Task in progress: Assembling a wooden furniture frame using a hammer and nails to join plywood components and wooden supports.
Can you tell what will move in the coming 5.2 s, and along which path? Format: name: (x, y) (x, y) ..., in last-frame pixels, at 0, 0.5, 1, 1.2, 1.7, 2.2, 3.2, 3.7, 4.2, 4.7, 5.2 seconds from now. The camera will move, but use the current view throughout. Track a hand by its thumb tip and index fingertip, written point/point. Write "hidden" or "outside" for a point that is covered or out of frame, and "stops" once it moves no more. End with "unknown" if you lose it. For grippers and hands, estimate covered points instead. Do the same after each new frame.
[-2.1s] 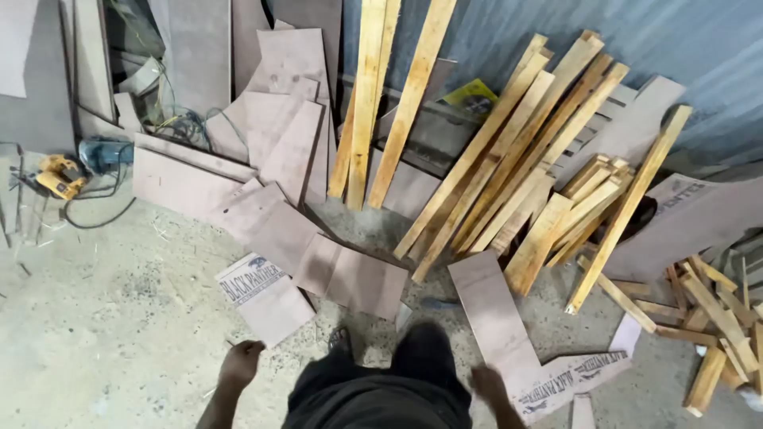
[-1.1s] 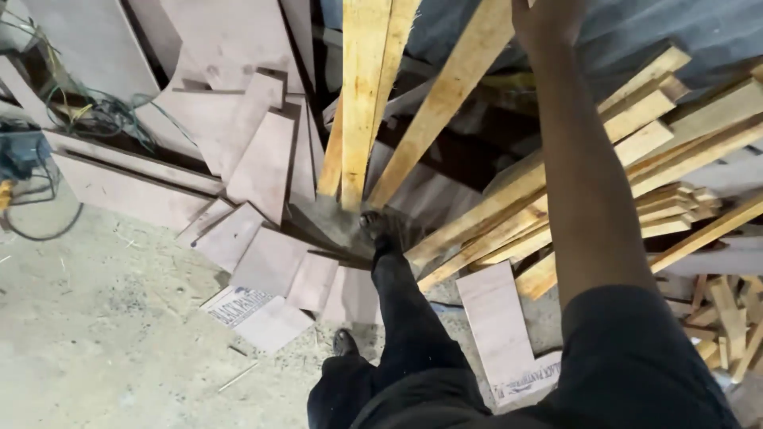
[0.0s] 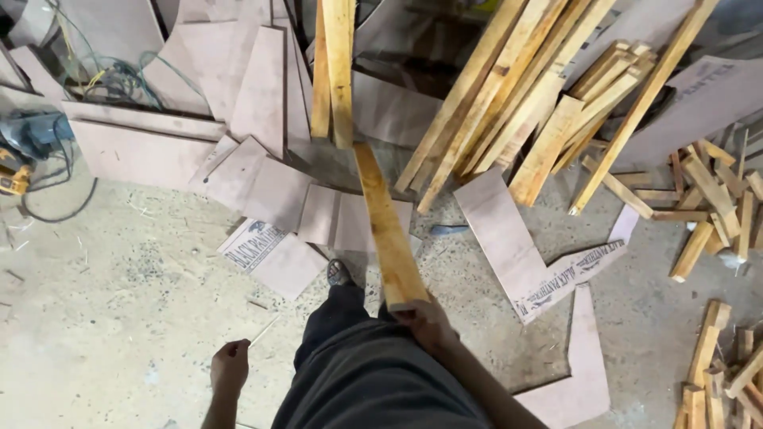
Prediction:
wide yellow wooden plank: (389, 232) (521, 339) outside outside outside outside outside outside outside outside outside
L-shaped plywood panel: (578, 384) (578, 384) (578, 384) (578, 384) (578, 384) (578, 384) (578, 384) (567, 425) outside (564, 416) (521, 339)
left hand: (247, 340)/(243, 344) (314, 331)/(309, 330) (420, 332)/(413, 323) (452, 362)/(443, 353) outside outside/(530, 428) (525, 401)/(522, 399) outside outside outside outside/(634, 428)
right hand: (412, 298)/(406, 284) (523, 377)/(539, 354) outside outside outside outside outside outside outside outside outside

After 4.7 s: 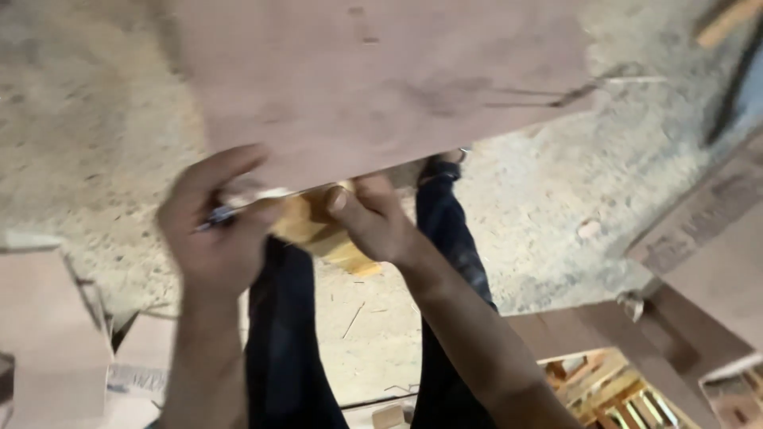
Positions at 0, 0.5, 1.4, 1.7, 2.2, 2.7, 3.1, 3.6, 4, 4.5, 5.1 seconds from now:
wide yellow wooden plank: (324, 236) (305, 332) (329, 278) (328, 269) (317, 227) (307, 223) (327, 212) (335, 205) (337, 206) (339, 207) (353, 200)
L-shaped plywood panel: (387, 72) (264, 146) (351, 24) (369, 17) outside (343, 13) (356, 20) (361, 20) (350, 14) (357, 19) (367, 12)
wooden-handled hammer: hidden hidden (537, 110) (546, 88) (609, 81) (581, 68) (586, 151) (515, 209) (493, 213) (531, 204) (494, 216)
handful of nails: (218, 217) (269, 208) (324, 198) (329, 210) (312, 223) (303, 214) (315, 206) (324, 200) (324, 201) (329, 204) (336, 197)
left hand: (278, 200)/(247, 158) (217, 258)/(177, 235) (357, 205)/(346, 172) (357, 218)/(346, 187) (341, 231)/(328, 190) (335, 225)/(323, 182) (346, 218)/(337, 179) (354, 206)/(342, 170) (353, 205)/(342, 171) (363, 209)/(344, 168) (368, 201)/(357, 192)
right hand: (336, 188)/(322, 149) (410, 173)/(416, 165) (424, 219)/(430, 193) (403, 191)/(415, 208) (407, 195)/(423, 209) (389, 190)/(403, 203) (436, 262)/(439, 267) (438, 312)/(432, 352) (443, 311)/(444, 350) (441, 314)/(435, 354) (439, 306)/(439, 347)

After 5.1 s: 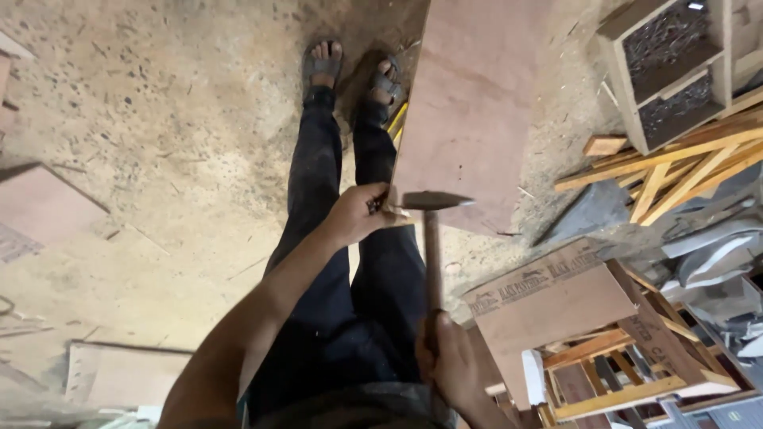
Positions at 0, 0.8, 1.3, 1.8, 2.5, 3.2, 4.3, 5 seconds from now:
wide yellow wooden plank: (396, 213) (385, 213) (394, 225) (394, 219) (387, 224) (365, 227) hidden (364, 246)
L-shaped plywood panel: (473, 95) (458, 96) (471, 98) (467, 99) (478, 88) (486, 125) (486, 125) (467, 119)
wooden-handled hammer: (433, 272) (611, 339) (427, 279) (616, 305) (453, 279) (439, 261) (437, 299) (473, 269)
handful of nails: (376, 204) hidden hidden hidden hidden (402, 290) hidden hidden
left hand: (404, 219)/(394, 208) (393, 230)/(386, 211) (395, 228)/(388, 213) (395, 226)/(392, 207) (385, 231)/(377, 217) (398, 248)/(410, 263) (398, 236)/(398, 228) (370, 197)/(365, 203)
right hand: (450, 320)/(431, 354) (475, 331)/(466, 340) (439, 332)/(430, 332) (451, 324)/(436, 356) (441, 334)/(450, 343) (405, 298)/(405, 298) (449, 355)/(426, 368) (458, 353)/(451, 346)

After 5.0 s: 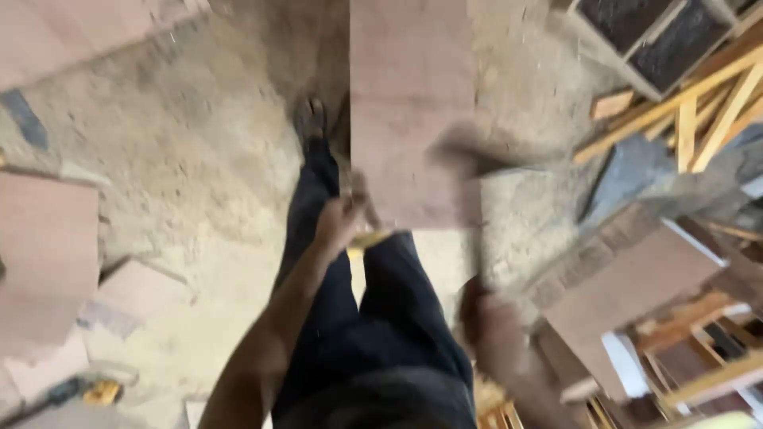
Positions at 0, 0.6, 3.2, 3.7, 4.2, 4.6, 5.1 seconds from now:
wide yellow wooden plank: (367, 241) (360, 247) hidden (307, 249) stops
L-shaped plywood panel: (411, 95) (395, 88) outside stops
wooden-handled hammer: (479, 232) (420, 269) hidden hidden (176, 243) outside outside
left hand: (366, 195)/(367, 201) (362, 202)/(358, 213) outside outside outside outside outside
right hand: (483, 317)/(479, 313) (483, 293)/(470, 317) unknown

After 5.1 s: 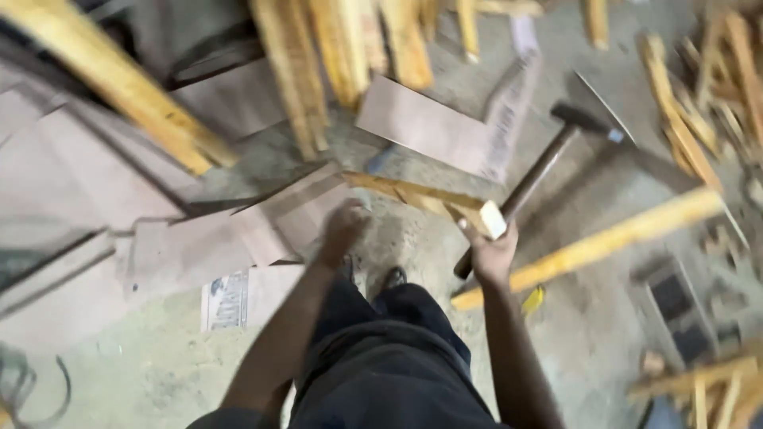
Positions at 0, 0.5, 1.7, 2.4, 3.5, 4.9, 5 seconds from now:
narrow yellow wooden plank: (429, 200) (596, 286) (736, 302) (738, 265) (744, 226) outside outside
wooden-handled hammer: (531, 181) (756, 293) (749, 323) (745, 276) (752, 234) outside outside
left hand: (369, 218)/(362, 205) (543, 296)/(542, 278) (761, 313)/(751, 293) (747, 258)/(727, 245) (758, 227)/(748, 221) outside/(758, 211) outside/(758, 212)
right hand: (463, 222)/(486, 207) (667, 296)/(665, 282) (726, 319)/(717, 311) (724, 265)/(718, 269) (728, 236)/(723, 232) outside outside

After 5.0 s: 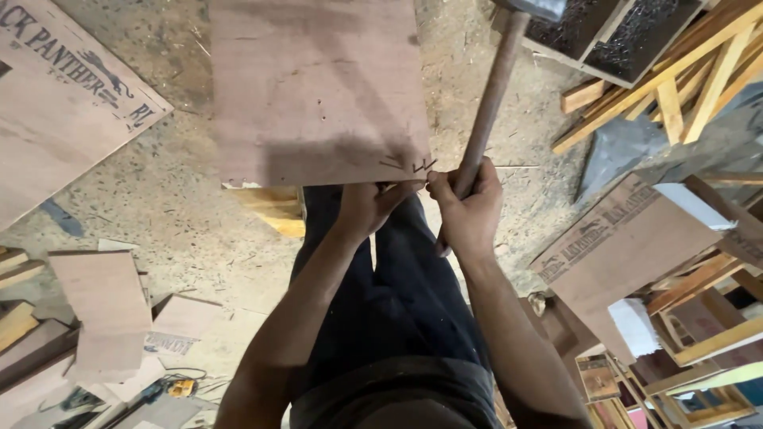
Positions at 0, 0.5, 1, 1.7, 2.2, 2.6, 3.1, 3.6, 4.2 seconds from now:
wide yellow wooden plank: (272, 209) (272, 209) (272, 209) (272, 209) (272, 209) (272, 209) (272, 209) (272, 209) (205, 190)
narrow yellow wooden plank: (399, 186) (406, 187) (402, 182) (397, 190) (391, 180) (393, 177) (389, 181) (371, 180) (362, 197)
L-shaped plywood panel: (320, 83) (320, 83) (320, 83) (320, 83) (320, 83) (320, 83) (320, 83) outside outside
wooden-handled hammer: (486, 119) (510, 128) (482, 220) (468, 228) (521, 211) (470, 219) (447, 217) (496, 213) (485, 233)
left hand: (421, 184)/(416, 174) (394, 161)/(394, 176) (389, 160)/(387, 155) (389, 164)/(387, 158) (381, 157)/(381, 159) (387, 150)/(385, 154) (400, 176)/(394, 172) (382, 170)/(369, 164) (362, 146)/(355, 138)
right hand: (433, 173)/(453, 175) (456, 206)/(470, 202) (511, 274)/(495, 309) (482, 275)/(475, 302) (515, 265)/(485, 288) (515, 258)/(482, 297) (472, 277)/(467, 314) (506, 260)/(466, 268) (487, 251)/(481, 279)

